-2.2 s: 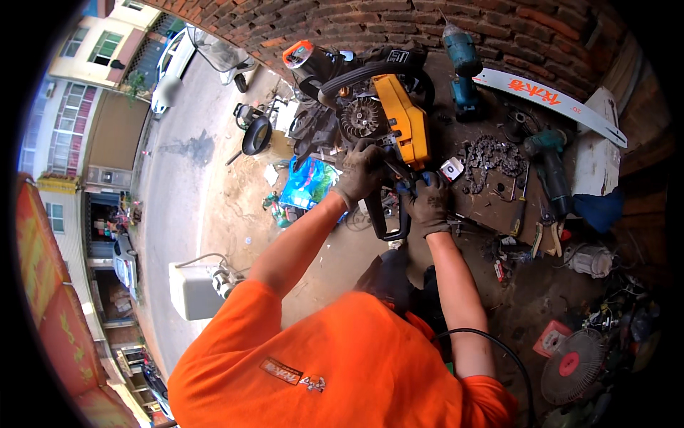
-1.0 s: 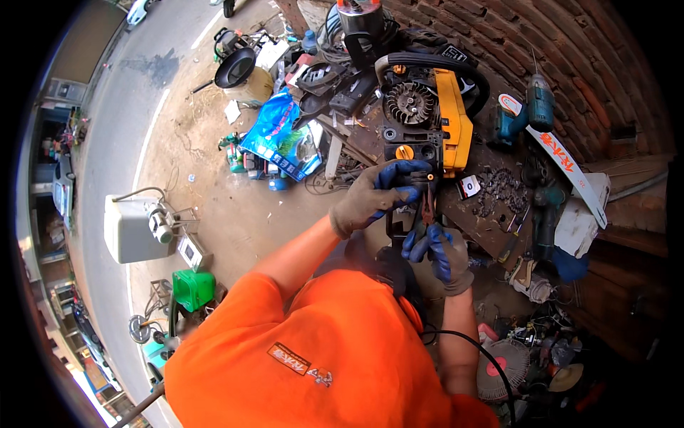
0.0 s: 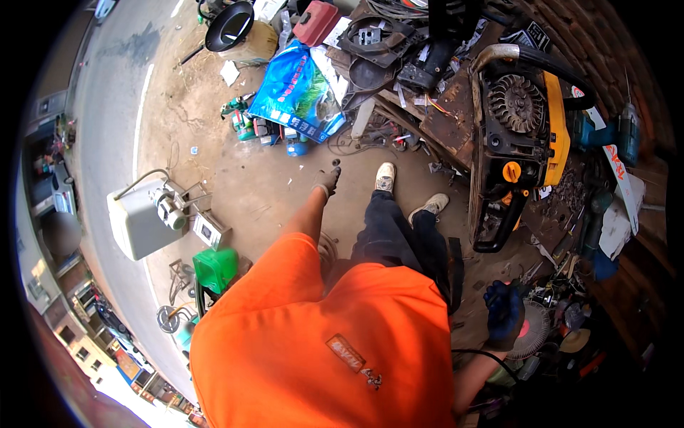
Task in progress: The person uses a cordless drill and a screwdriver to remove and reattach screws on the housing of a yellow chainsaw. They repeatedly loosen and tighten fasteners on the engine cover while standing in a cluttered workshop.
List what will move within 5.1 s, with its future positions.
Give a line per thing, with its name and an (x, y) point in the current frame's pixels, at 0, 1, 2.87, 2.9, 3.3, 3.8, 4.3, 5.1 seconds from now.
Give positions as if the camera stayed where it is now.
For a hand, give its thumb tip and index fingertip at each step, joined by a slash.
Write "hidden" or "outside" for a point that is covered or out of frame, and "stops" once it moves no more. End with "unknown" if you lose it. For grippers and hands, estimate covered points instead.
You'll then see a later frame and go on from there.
needle-nose pliers with dark green handles: hidden (564, 273) (580, 252) stops
left hand: (336, 169)/(331, 175) (353, 233)/(351, 229) (335, 228)/(334, 227) (336, 229)/(335, 228) (315, 280)/(310, 279) (309, 327)/(301, 326) (335, 284)/(327, 282) (414, 155)/(412, 135)
right hand: (516, 289)/(501, 288) (546, 274)/(546, 272) (496, 272)/(497, 266) (493, 274)/(494, 270) (476, 252)/(477, 249) (478, 221)/(480, 220) (483, 242)/(483, 243) (551, 267)/(563, 254)

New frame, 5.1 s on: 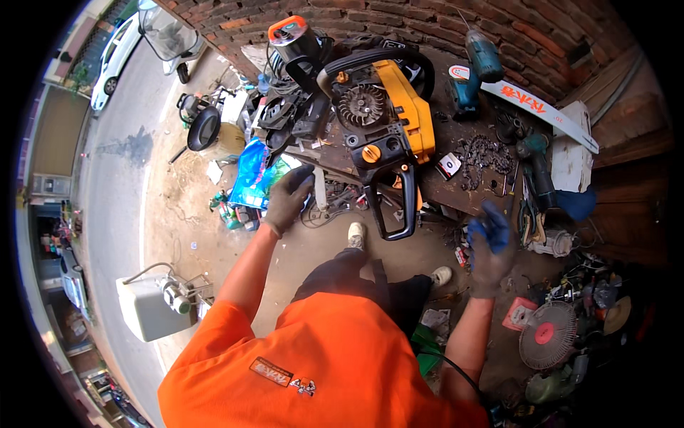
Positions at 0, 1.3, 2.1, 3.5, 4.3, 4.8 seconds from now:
needle-nose pliers with dark green handles: (530, 208) (530, 208) (483, 159) (427, 155) (434, 170) (427, 174)
left hand: (312, 181)/(311, 169) (393, 169)/(388, 135) (406, 164)/(390, 131) (401, 160)/(395, 138) (391, 155)/(397, 144) (393, 157)/(395, 146)
right hand: (476, 224)/(487, 206) (521, 231)/(541, 223) (496, 181)/(495, 160) (427, 168)/(439, 158) (428, 180)/(441, 189) (420, 183)/(427, 190)

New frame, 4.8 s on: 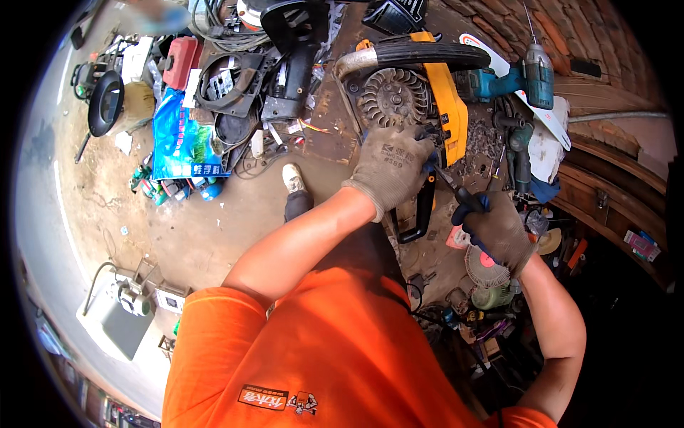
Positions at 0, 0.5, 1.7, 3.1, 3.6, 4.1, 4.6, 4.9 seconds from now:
needle-nose pliers with dark green handles: (460, 193) (469, 180) (442, 187) (460, 178) (451, 172) (506, 169) (461, 192) (462, 189)
left hand: (422, 167)/(423, 152) (426, 164)/(420, 145) (428, 173)/(427, 143) (420, 171)/(415, 150) (426, 177)/(421, 158) (421, 167)/(420, 144) (420, 156)/(421, 132) (419, 160)/(422, 139)
right hand: (464, 216)/(465, 217) (487, 198)/(487, 193) (442, 217)/(453, 207) (476, 209)/(478, 197) (472, 207)/(471, 189) (525, 197)/(525, 187) (471, 214)/(471, 208) (464, 210)/(466, 215)

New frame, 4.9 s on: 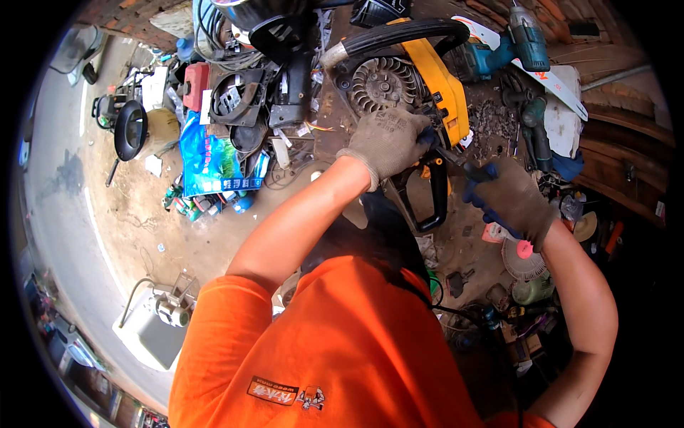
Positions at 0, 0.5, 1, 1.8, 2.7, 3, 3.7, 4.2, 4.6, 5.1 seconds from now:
needle-nose pliers with dark green handles: (468, 168) (458, 154) (486, 169) (461, 154) (456, 144) (465, 154) (486, 181) (465, 169) (462, 160) (500, 176)
yellow and black chainsaw: (408, 102) (411, 105) (411, 102) (411, 104) (417, 103) (424, 112) (411, 102) (411, 103) (415, 109) (408, 102)
left hand: (423, 145)/(423, 125) (426, 147)/(425, 132) (427, 149)/(416, 127) (434, 157)/(423, 138) (434, 157)/(427, 140) (433, 157)/(434, 151) (418, 142)/(417, 125) (423, 148)/(416, 127) (436, 156)/(427, 138) (417, 144)/(410, 117)
right hand: (473, 189)/(478, 195) (465, 169)/(468, 179) (505, 201)/(503, 180) (484, 180)/(485, 163) (468, 164)/(481, 161) (473, 167)/(485, 161) (493, 205)/(490, 202) (471, 183)/(468, 191) (457, 165)/(464, 180) (512, 208)/(509, 190)

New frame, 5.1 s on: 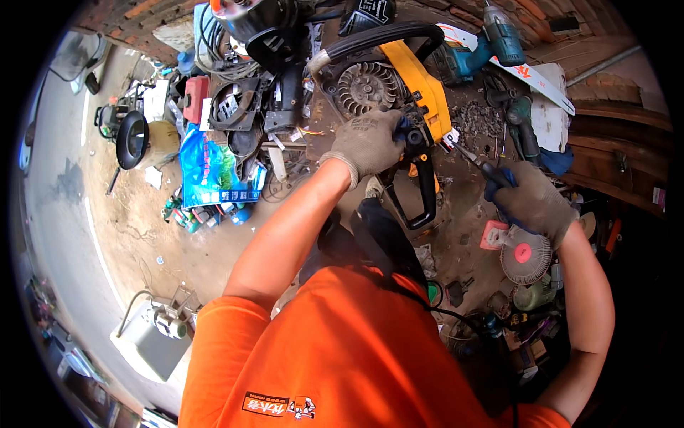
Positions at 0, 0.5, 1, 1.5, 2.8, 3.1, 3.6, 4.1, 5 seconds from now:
needle-nose pliers with dark green handles: (484, 168) (452, 167) (449, 163) (437, 157) (448, 158) (450, 159) (441, 154) (465, 179) (441, 146)
left hand: (403, 143)/(396, 119) (412, 147)/(396, 125) (413, 148)/(402, 127) (417, 150)/(404, 138) (422, 161)/(414, 145) (418, 158)/(413, 145) (420, 154)/(409, 135) (394, 129)/(392, 110) (415, 137)/(416, 123)
right hand: (498, 197)/(495, 183) (465, 193)/(470, 179) (463, 192)/(470, 181) (453, 189)/(456, 172) (460, 195)/(459, 174) (475, 191)/(470, 172) (462, 181)/(465, 177) (469, 198)/(467, 201) (447, 154)/(447, 170)

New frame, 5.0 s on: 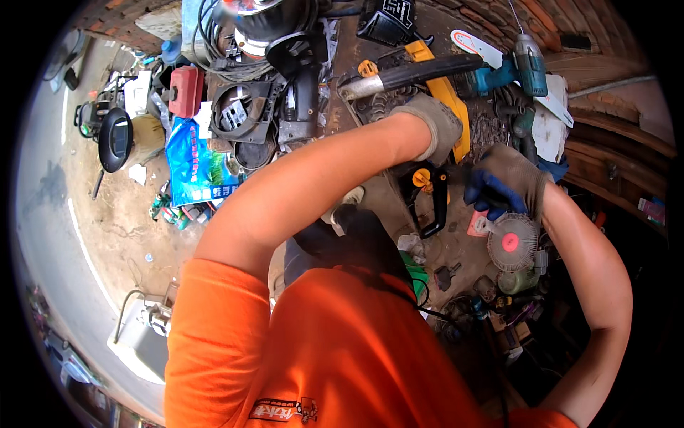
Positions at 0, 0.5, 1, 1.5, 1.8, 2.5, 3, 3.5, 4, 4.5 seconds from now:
needle-nose pliers with dark green handles: (464, 171) (462, 178) (545, 212) (469, 202) (435, 193) (431, 192) (461, 202) (465, 182) (462, 177) (459, 179)
yellow and black chainsaw: (417, 120) (418, 127) (421, 122) (411, 118) (410, 122) (402, 120) (416, 125) (418, 123) (421, 130) (419, 130)
left hand: (435, 155)/(434, 139) (439, 157)/(441, 150) (434, 149)/(433, 134) (414, 151)/(409, 131) (419, 158)/(405, 136) (407, 144)/(396, 131) (423, 175)/(419, 137) (437, 177)/(426, 151) (436, 186)/(438, 165) (430, 181)/(434, 162)
right hand: (469, 180)/(467, 194) (466, 187)/(465, 198) (548, 240)/(536, 233) (456, 223)/(457, 214) (421, 213)/(427, 204) (422, 208)/(423, 200) (466, 223)/(457, 217) (473, 206)/(473, 195) (464, 194)/(455, 181) (462, 188)/(457, 186)

